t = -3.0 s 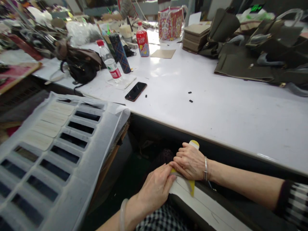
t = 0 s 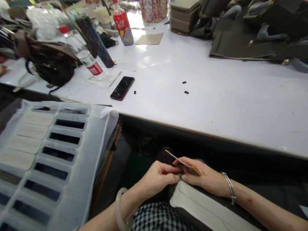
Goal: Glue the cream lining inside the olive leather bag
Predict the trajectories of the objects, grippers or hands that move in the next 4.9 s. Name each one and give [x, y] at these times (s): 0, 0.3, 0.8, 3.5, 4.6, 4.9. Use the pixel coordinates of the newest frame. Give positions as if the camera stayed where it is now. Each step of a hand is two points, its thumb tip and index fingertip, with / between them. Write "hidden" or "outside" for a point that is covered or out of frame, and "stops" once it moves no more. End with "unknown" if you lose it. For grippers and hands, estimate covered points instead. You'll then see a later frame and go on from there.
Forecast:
olive leather bag: [209, 209] [204, 208] [202, 208] [225, 216] [235, 230] [230, 223]
yellow forked scraper tool: [189, 167] [188, 167] [188, 166] [177, 223] outside [303, 194]
left hand: [180, 181]/[189, 173] [181, 180]/[189, 172] [182, 181]/[192, 174] [167, 154]/[178, 153] [180, 159]/[194, 169] [172, 199]/[173, 175]
right hand: [183, 178]/[174, 168] [183, 178]/[174, 168] [182, 177]/[173, 167] [173, 206]/[156, 201] [187, 222]/[169, 220] [269, 167]/[258, 160]

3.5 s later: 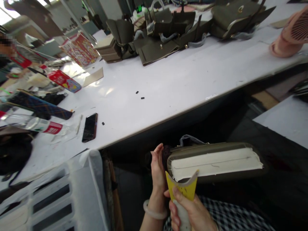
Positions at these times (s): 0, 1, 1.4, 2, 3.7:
olive leather bag: [216, 163] [223, 167] [220, 165] [218, 163] [225, 158]
yellow forked scraper tool: [183, 196] [199, 201] [222, 114] [196, 88] [212, 86]
left hand: [153, 152]/[163, 145] [159, 147]/[175, 147] [173, 182]/[166, 164] [170, 171]/[168, 157] unknown
right hand: [174, 185]/[166, 196] [186, 188]/[181, 200] [204, 111]/[204, 111] [198, 92]/[197, 87] outside

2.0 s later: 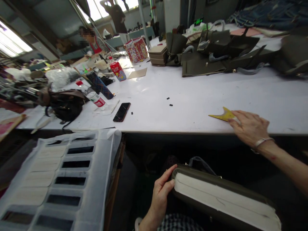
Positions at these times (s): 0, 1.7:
olive leather bag: [224, 199] [234, 198]
yellow forked scraper tool: [228, 116] [247, 121]

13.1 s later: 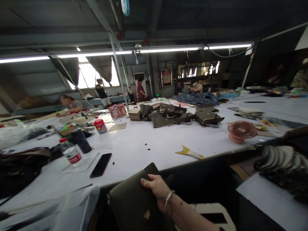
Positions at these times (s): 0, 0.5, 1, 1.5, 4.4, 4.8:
olive leather bag: [137, 204] outside outside outside outside outside
olive base panel with four studs: [132, 178] [120, 214] outside outside [135, 230] outside

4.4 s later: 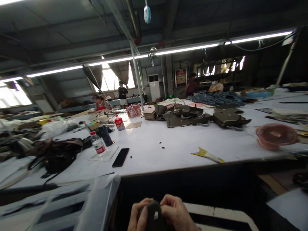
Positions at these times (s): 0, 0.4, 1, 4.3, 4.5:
olive leather bag: [155, 218] [156, 225] outside hidden hidden
olive base panel with four studs: [155, 217] [156, 223] outside hidden hidden

